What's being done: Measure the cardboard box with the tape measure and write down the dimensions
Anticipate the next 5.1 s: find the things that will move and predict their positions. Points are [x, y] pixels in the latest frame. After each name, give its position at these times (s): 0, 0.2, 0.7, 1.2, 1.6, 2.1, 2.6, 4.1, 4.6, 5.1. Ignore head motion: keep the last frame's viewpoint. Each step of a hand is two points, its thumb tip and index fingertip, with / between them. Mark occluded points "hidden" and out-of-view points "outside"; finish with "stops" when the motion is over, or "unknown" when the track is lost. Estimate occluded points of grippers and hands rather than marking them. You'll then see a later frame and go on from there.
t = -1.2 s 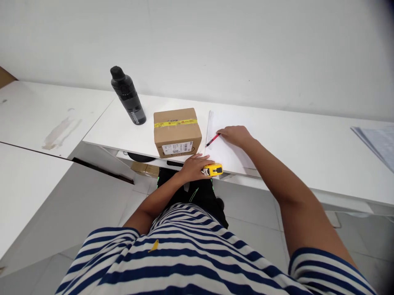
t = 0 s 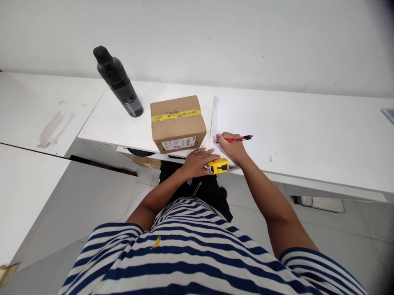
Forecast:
red and black pen: [236, 139] [236, 139] [236, 140] [235, 139] [238, 137] [240, 139] [213, 133] stops
yellow tape measure: [218, 166] [218, 166] [218, 166] [217, 165] [218, 166] [217, 166] [210, 170] [219, 103] stops
left hand: [214, 171]/[219, 157] [213, 171]/[218, 157] [213, 171]/[218, 157] [213, 172]/[218, 157] [213, 171]/[219, 157] [216, 174]/[219, 158] [213, 178]/[209, 152] [157, 116]/[147, 131] [156, 116]/[150, 132] [156, 116]/[152, 132]
right hand: [216, 135]/[219, 144] [216, 135]/[219, 144] [216, 135]/[221, 145] [217, 134]/[220, 144] [219, 133]/[222, 143] [226, 130]/[224, 136] [234, 172]/[206, 146] [211, 110]/[226, 89] [212, 113]/[227, 91] [212, 113]/[227, 92]

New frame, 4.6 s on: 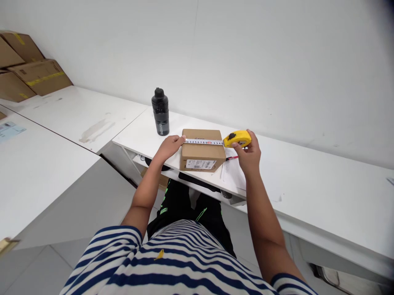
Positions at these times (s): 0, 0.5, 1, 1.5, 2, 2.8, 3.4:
yellow tape measure: [239, 139] [239, 139] [239, 140] [239, 140] [234, 149] [237, 147] [225, 135]
right hand: [231, 143]/[245, 130] [231, 143]/[245, 130] [230, 144]/[245, 131] [231, 145]/[246, 132] [233, 148]/[237, 143] [233, 148]/[241, 141] [219, 142]/[231, 126]

